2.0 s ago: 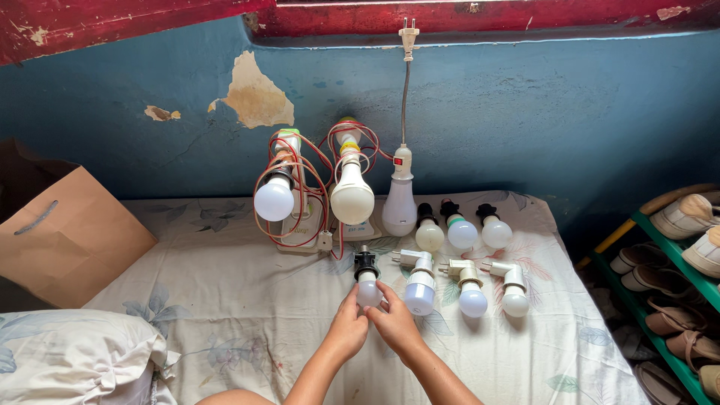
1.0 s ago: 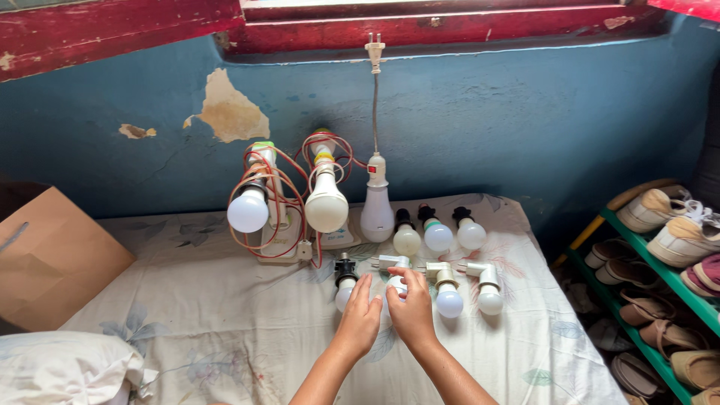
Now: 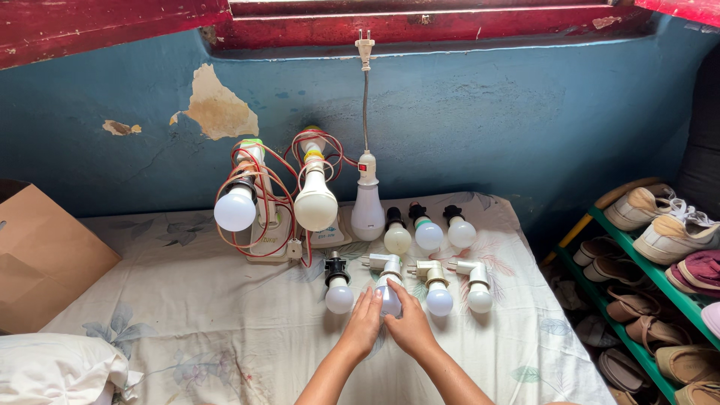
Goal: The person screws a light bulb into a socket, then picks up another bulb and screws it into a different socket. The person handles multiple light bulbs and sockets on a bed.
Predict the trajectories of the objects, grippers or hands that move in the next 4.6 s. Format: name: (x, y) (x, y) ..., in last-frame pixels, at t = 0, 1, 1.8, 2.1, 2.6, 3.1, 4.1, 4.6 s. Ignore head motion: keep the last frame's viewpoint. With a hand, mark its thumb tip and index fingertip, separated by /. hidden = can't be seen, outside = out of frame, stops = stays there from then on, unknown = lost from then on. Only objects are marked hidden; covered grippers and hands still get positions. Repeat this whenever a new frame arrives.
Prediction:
white cylindrical LED bulb: (389, 296) (398, 280) (385, 254) (377, 262) (360, 279) (353, 289) (347, 293) (347, 294)
white plug-in socket adapter: (387, 263) (382, 258) (327, 232) (315, 245) (297, 273) (295, 289) (292, 297) (293, 297)
left hand: (376, 293)/(369, 288) (379, 267)/(396, 275) (273, 230)/(289, 220) (271, 231)/(309, 219) (277, 248)/(309, 239) (280, 259)/(304, 280) (283, 253)/(294, 288) (285, 253)/(291, 283)
right hand: (390, 317)/(389, 277) (385, 293)/(400, 261) (406, 252)/(384, 244) (404, 257)/(369, 257) (388, 265)/(352, 280) (361, 259)/(349, 267) (333, 275)/(342, 283) (332, 279)/(341, 284)

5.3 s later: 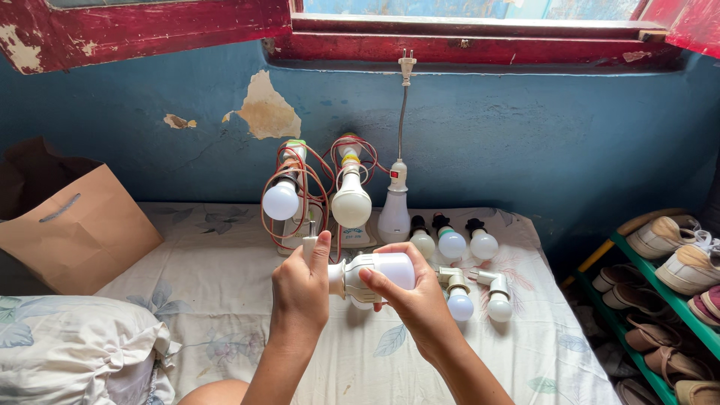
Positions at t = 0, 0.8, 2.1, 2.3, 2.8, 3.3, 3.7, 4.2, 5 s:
white plug-in socket adapter: (332, 275) (329, 271) (329, 271) (328, 273) (327, 273) (326, 271) (328, 271) (313, 259) (312, 262)
left hand: (325, 234)/(328, 267) (321, 230)/(322, 260) (320, 231)/(323, 260) (320, 232)/(323, 261) (319, 232)/(323, 262) (317, 231)/(322, 260) (320, 230)/(322, 261) (340, 233)/(324, 256) (354, 244)/(327, 265)
right hand: (365, 272)/(374, 256) (366, 263)/(373, 256) (374, 259)/(378, 250) (386, 251)/(382, 259) (369, 264)/(378, 256) (399, 247)/(377, 244) (380, 254)/(376, 257) (413, 248)/(378, 246) (380, 263)/(386, 222)

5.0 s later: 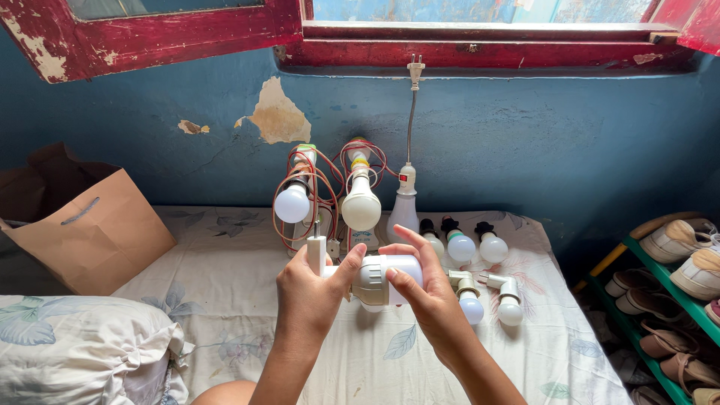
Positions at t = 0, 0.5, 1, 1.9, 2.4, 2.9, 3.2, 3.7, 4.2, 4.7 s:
left hand: (364, 249)/(337, 269) (372, 258)/(337, 269) (361, 251)/(335, 272) (348, 243)/(333, 269) (355, 246)/(334, 270) (345, 245)/(335, 274) (348, 244)/(329, 269) (349, 246)/(331, 271) (348, 244)/(331, 270) (345, 250)/(329, 275)
right hand: (390, 267)/(395, 226) (390, 257)/(387, 262) (377, 273)/(383, 252) (391, 269)/(392, 239) (398, 255)/(388, 262) (383, 270)/(387, 243) (407, 252)/(389, 242) (386, 261)/(384, 252) (420, 246)/(391, 242) (390, 263)/(384, 262)

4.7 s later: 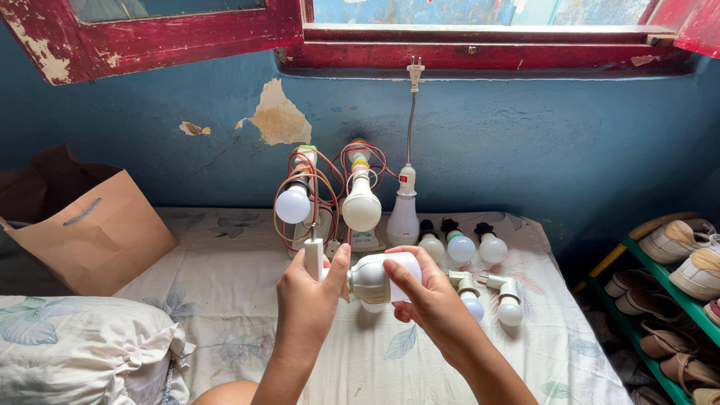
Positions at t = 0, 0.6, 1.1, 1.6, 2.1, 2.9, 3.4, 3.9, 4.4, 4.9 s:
right hand: (390, 261)/(385, 261) (394, 257)/(386, 265) (384, 277)/(385, 258) (399, 253)/(390, 268) (387, 271)/(388, 261) (391, 261)/(386, 269) (414, 252)/(391, 257) (388, 262)/(386, 263) (406, 256)/(391, 254) (382, 276)/(388, 257)

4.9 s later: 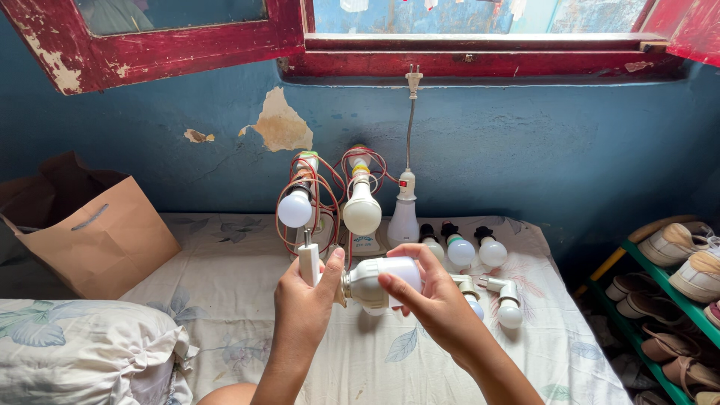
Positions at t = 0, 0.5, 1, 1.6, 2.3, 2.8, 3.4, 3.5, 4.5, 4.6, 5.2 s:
white cylindrical LED bulb: (384, 281) (385, 283) (386, 283) (384, 282) (381, 279) (383, 279) (387, 285) (387, 285) (397, 278) (398, 277) (402, 275)
left hand: (340, 251)/(329, 282) (342, 252)/(328, 280) (341, 253)/(331, 283) (339, 253)/(329, 283) (337, 250)/(326, 281) (337, 251)/(327, 281) (341, 253)/(330, 283) (341, 253)/(330, 282) (324, 248)/(326, 273) (319, 247)/(323, 269) (309, 253)/(328, 273)
right hand: (381, 277)/(386, 258) (410, 256)/(395, 253) (382, 277)/(386, 264) (400, 267)/(388, 261) (379, 295)/(387, 251) (380, 284)/(394, 257) (385, 276)/(396, 260) (382, 283)/(400, 257) (388, 294)/(402, 249) (390, 293)/(406, 247) (408, 275)/(404, 245)

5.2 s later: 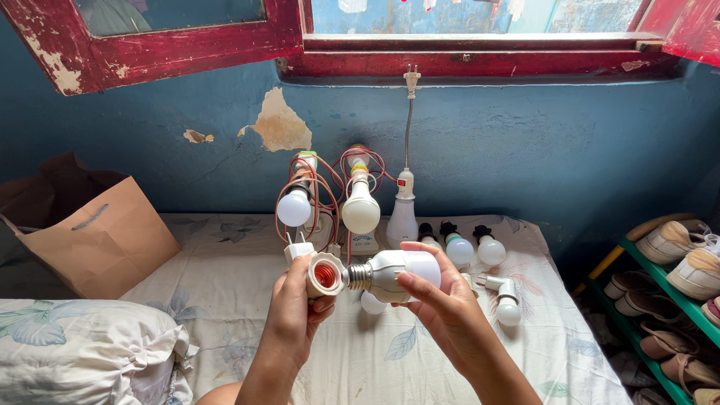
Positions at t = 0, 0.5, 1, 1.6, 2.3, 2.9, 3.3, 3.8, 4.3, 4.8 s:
white cylindrical LED bulb: (401, 276) (394, 281) (401, 279) (404, 269) (391, 270) (389, 274) (386, 278) stops
left hand: (308, 254)/(327, 274) (309, 249)/(344, 267) (310, 247)/(337, 254) (294, 252)/(321, 252) (305, 250)/(310, 252) (316, 254)/(307, 246) (323, 258)/(314, 247) (323, 259)/(317, 248) (330, 260)/(316, 249) (335, 260)/(325, 253)
right hand: (406, 275)/(403, 245) (414, 271)/(388, 254) (424, 262)/(400, 260) (422, 265)/(405, 252) (394, 276)/(403, 255) (386, 285)/(403, 254) (382, 297)/(402, 253) (378, 301)/(399, 252) (376, 298)/(395, 244) (377, 302)/(392, 246)

